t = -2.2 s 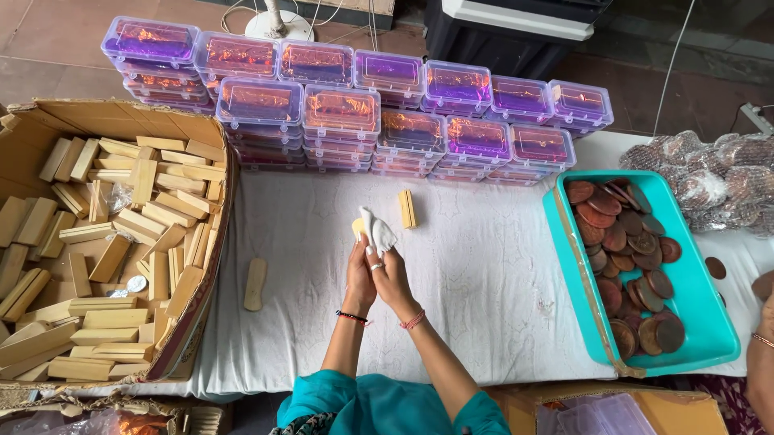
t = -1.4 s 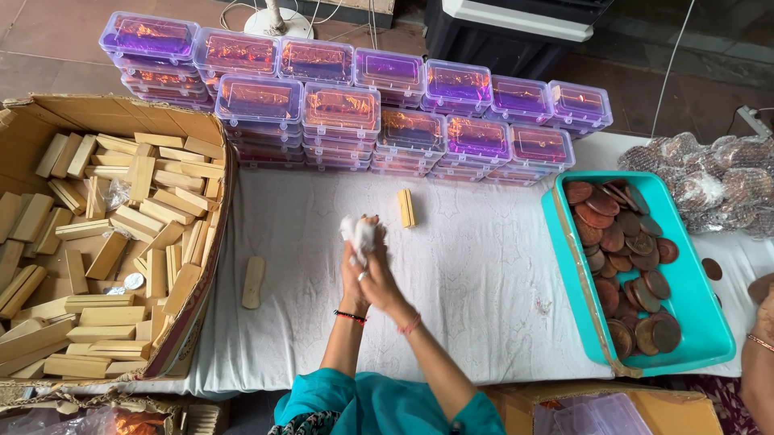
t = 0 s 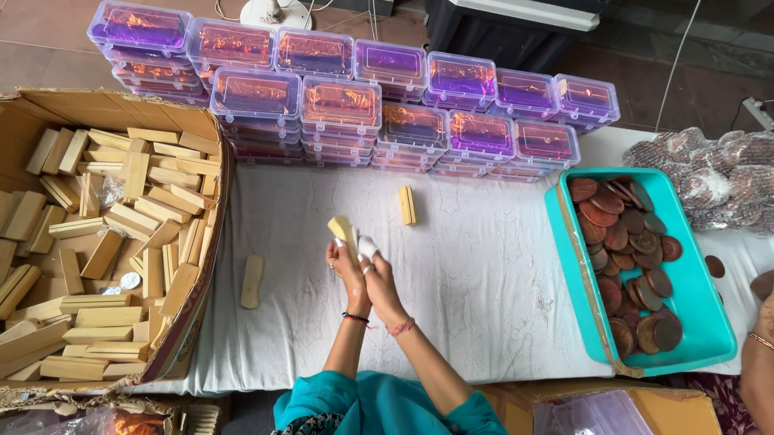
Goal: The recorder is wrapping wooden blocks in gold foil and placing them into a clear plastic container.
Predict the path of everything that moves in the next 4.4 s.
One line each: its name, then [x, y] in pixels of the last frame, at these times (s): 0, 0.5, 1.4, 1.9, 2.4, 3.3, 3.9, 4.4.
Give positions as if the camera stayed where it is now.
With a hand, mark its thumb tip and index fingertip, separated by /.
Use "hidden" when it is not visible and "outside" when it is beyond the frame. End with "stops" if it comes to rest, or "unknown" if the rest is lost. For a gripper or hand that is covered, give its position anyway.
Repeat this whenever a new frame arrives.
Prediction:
white cloth: [366, 249] [381, 284] [409, 266] [420, 258] [409, 231] [367, 237] [389, 208] [371, 209]
curved pale wooden block: [343, 233] [362, 238] [334, 212] stops
curved pale wooden block: [252, 282] [252, 282] [252, 282] [254, 269] [362, 227] [358, 213] hidden hidden
left hand: [342, 245]/[339, 243] [373, 249]/[354, 234] [325, 250]/[315, 236] [258, 282]/[244, 266] [358, 228]/[350, 200] [350, 237]/[365, 219] [379, 240]/[392, 231] [369, 235]/[374, 214]
right hand: [364, 258]/[355, 253] [378, 276]/[371, 269] [409, 271]/[409, 265] [419, 267]/[424, 266] [419, 244]/[412, 236] [357, 265]/[352, 242] [379, 237]/[382, 215] [363, 242]/[365, 226]

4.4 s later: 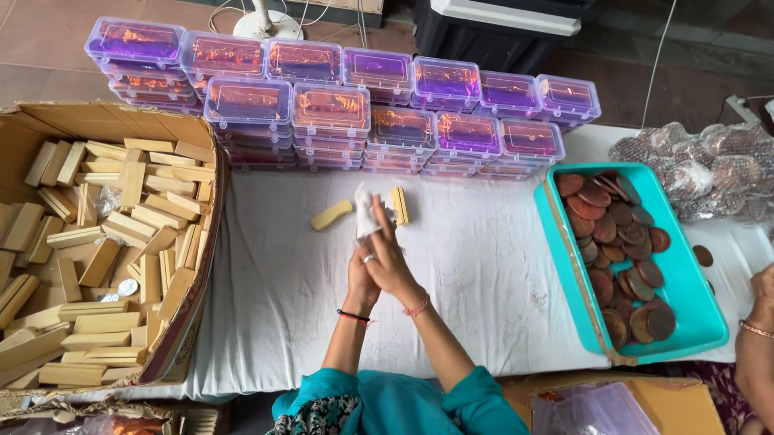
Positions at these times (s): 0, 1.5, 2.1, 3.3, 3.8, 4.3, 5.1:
white cloth: [365, 211] [365, 256] [366, 236] [367, 219] [357, 259] [365, 237] [387, 242]
curved pale wooden block: hidden [347, 242] [355, 239] [368, 271] [339, 238] [349, 234] [374, 241]
left hand: [365, 238]/[368, 218] [334, 242]/[337, 225] [352, 242]/[352, 221] [360, 240]/[373, 239] [336, 241]/[337, 230] [347, 241]/[359, 231] [374, 251]/[371, 258]
right hand: [358, 244]/[360, 228] [352, 276]/[354, 254] [347, 252]/[360, 222] [363, 223]/[360, 214] [361, 277]/[360, 253] [359, 255]/[363, 230] [388, 259]/[384, 267]

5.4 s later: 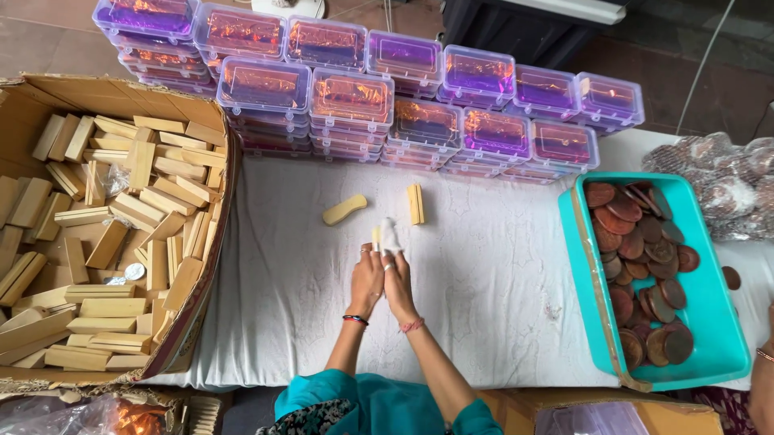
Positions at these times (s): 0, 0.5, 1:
white cloth: [389, 237] [375, 309] [392, 317]
curved pale wooden block: [376, 240] [336, 241] [347, 211]
left hand: [373, 249]/[374, 246] [326, 241]/[330, 238] [346, 220]/[340, 204]
right hand: [386, 254]/[379, 248] [383, 304]/[377, 306] [406, 304]/[400, 306]

